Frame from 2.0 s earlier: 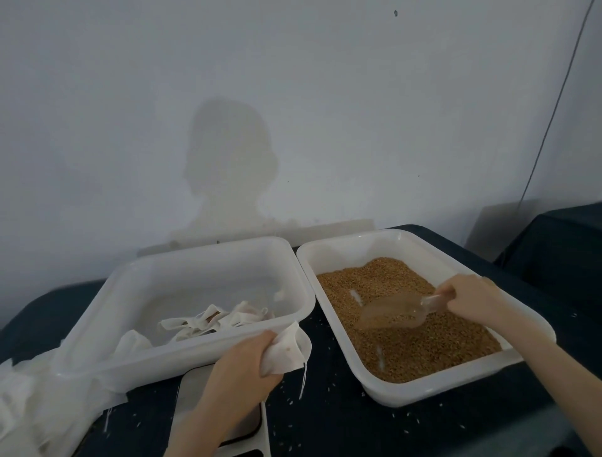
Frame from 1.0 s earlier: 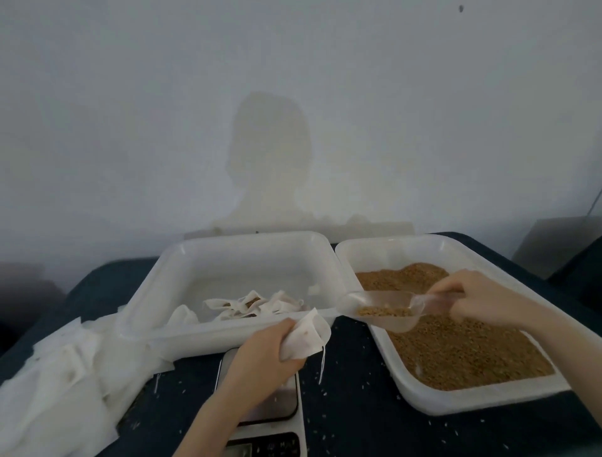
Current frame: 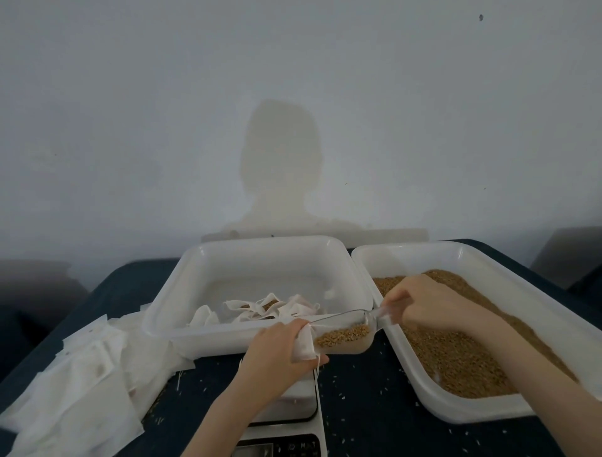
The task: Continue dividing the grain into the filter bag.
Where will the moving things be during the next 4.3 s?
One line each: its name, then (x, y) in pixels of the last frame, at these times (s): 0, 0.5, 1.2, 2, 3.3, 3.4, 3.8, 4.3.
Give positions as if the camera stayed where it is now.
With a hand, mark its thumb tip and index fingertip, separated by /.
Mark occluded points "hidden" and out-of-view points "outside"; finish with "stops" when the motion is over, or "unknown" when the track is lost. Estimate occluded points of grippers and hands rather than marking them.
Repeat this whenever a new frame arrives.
clear plastic scoop: (348, 332) (343, 302) (332, 281) (433, 314) (412, 330) stops
white drawstring filter bag: (304, 345) (313, 330) (314, 325) (283, 362) (266, 369) stops
left hand: (330, 356)/(316, 324) (342, 336)/(320, 329) (338, 321)/(315, 320) (278, 352)/(284, 339) (198, 356)/(206, 352) (200, 359)/(208, 353) (203, 361)/(211, 355) (215, 365)/(226, 360)
right hand: (415, 325)/(377, 321) (383, 253)/(360, 264) (364, 225)/(353, 246) (485, 346)/(474, 336) (338, 354)/(328, 353) (337, 356)/(327, 356) (333, 358)/(323, 359) (318, 362)/(309, 358)

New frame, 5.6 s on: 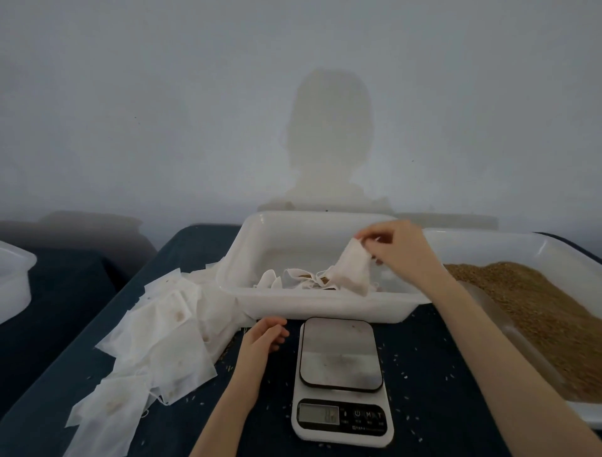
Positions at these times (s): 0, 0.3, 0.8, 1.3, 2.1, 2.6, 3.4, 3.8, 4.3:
white drawstring filter bag: (352, 268) (379, 265) (378, 283) stops
white drawstring filter bag: (182, 363) (182, 363) (182, 363) (175, 359) (276, 344) (331, 342) (336, 334) (335, 334) (347, 329)
left hand: (278, 329)/(288, 326) (279, 330)/(288, 325) (279, 331)/(287, 326) (206, 350)/(207, 336) (270, 315)/(276, 310) (348, 377)/(325, 292) (346, 354)/(330, 319) (334, 365)/(323, 326) (364, 352)/(347, 320)
right hand: (366, 240)/(352, 241) (386, 242)/(372, 247) (381, 262)/(374, 266) (309, 355)/(302, 363) (268, 332)/(275, 353) (321, 324)/(338, 338) (338, 334)/(345, 330) (347, 323)/(333, 331) (356, 330)/(363, 336)

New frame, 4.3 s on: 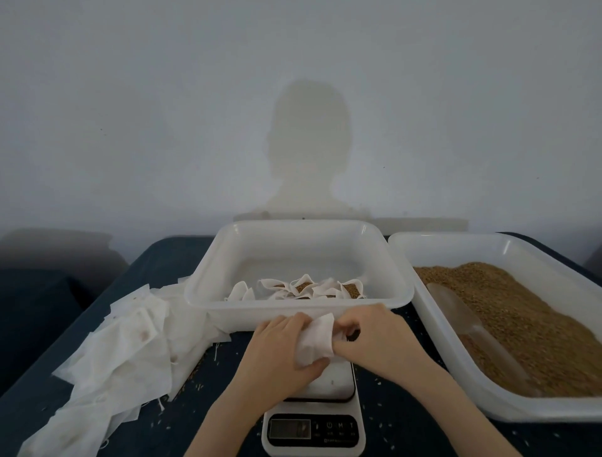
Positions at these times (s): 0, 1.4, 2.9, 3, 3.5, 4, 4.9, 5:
clear plastic scoop: (463, 318) (499, 326) (503, 316) (498, 310) (445, 314) (435, 324) (431, 301) (431, 300)
white drawstring filter bag: (316, 339) (377, 334) (367, 326) (367, 326) (371, 325) (373, 331) (378, 328) (377, 329)
left hand: (333, 362)/(318, 329) (376, 350)/(374, 338) (371, 342)/(366, 329) (372, 342)/(367, 328) (380, 343)/(371, 321) (378, 347)/(374, 316) (407, 341)/(385, 303) (408, 340)/(386, 303)
right hand: (324, 340)/(332, 345) (553, 324)/(542, 320) (552, 327)/(535, 321) (554, 329)/(530, 317) (508, 325)/(475, 309) (494, 330)/(466, 315) (465, 268)/(445, 274) (465, 263)/(442, 269)

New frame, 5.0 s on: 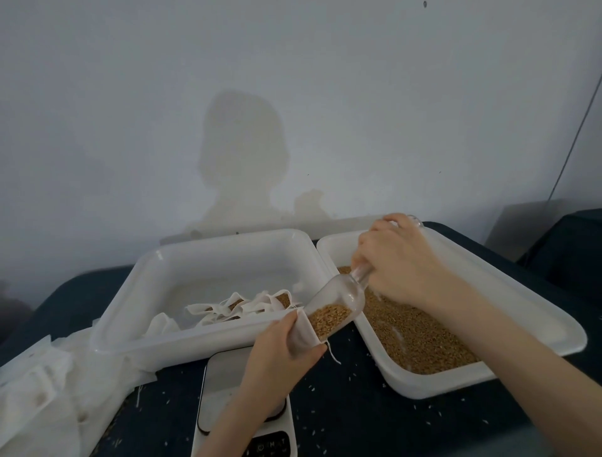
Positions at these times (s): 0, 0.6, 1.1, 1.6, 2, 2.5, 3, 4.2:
clear plastic scoop: (339, 302) (333, 290) (334, 300) (399, 298) (411, 331) (399, 332) stops
white drawstring filter bag: (302, 336) (302, 335) (287, 337) (270, 335) (252, 364) (238, 370) stops
left hand: (328, 343)/(308, 309) (322, 335)/(304, 319) (298, 329)/(298, 319) (274, 321)/(278, 321) (238, 349)/(243, 354) (235, 389)/(226, 343) (158, 371)/(169, 363) (163, 378)/(174, 369)
right hand: (366, 262)/(350, 269) (366, 250)/(349, 259) (384, 285)/(352, 285) (449, 326)/(425, 314) (451, 349)/(440, 339) (294, 350)/(284, 348) (306, 353)/(294, 356) (303, 357)/(291, 356)

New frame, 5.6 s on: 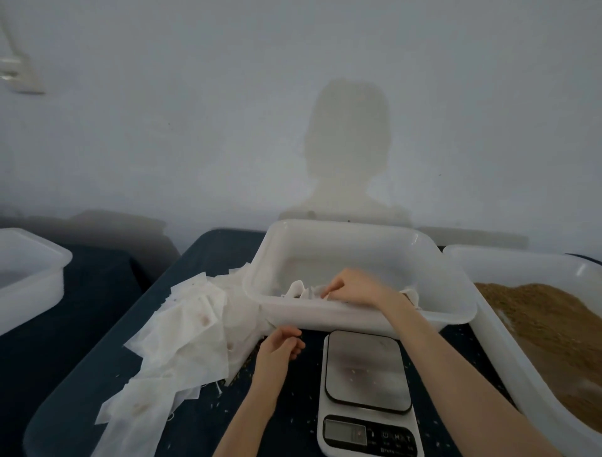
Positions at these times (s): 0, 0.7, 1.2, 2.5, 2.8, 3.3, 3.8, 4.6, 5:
white drawstring filter bag: (331, 294) (351, 288) stops
white drawstring filter bag: (183, 320) (194, 312) (202, 303) (263, 314) (288, 306) (355, 335) (376, 342) (383, 346) (387, 345)
left hand: (291, 342)/(302, 337) (198, 337)/(206, 331) (201, 327)/(206, 308) (232, 298)/(238, 290) (288, 295)/(293, 300) (348, 316)/(349, 322) (380, 319)/(378, 322) (384, 321)/(382, 327) (383, 322)/(383, 327)
right hand: (331, 295)/(320, 296) (318, 323)/(307, 331) (323, 353)/(311, 361) (282, 325)/(271, 325) (326, 318)/(325, 315) (365, 315)/(364, 314) (372, 321)/(362, 321) (391, 329)/(393, 341) (398, 326)/(373, 323)

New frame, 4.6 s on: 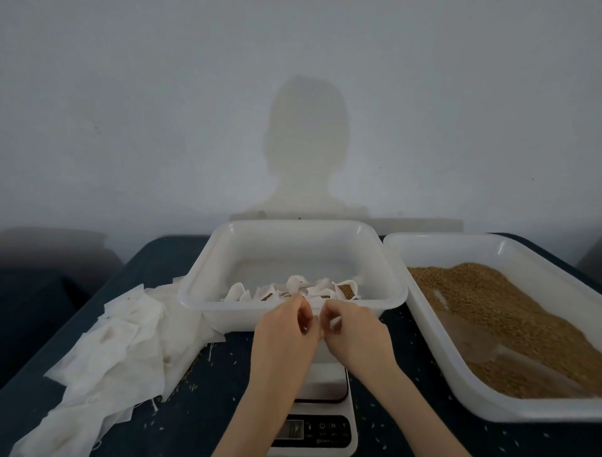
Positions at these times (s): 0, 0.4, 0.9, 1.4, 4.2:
clear plastic scoop: (482, 346) (482, 346) (482, 346) (482, 346) (471, 272)
white drawstring filter bag: (319, 339) (323, 338) (320, 328) (333, 326) (362, 338)
left hand: (316, 315)/(311, 321) (316, 316)/(313, 322) (336, 370)/(329, 297) (345, 346)/(336, 320) (381, 364)/(375, 332)
right hand: (325, 322)/(325, 333) (330, 318)/(309, 318) (317, 333)/(321, 320) (351, 325)/(348, 324) (480, 287)/(482, 294)

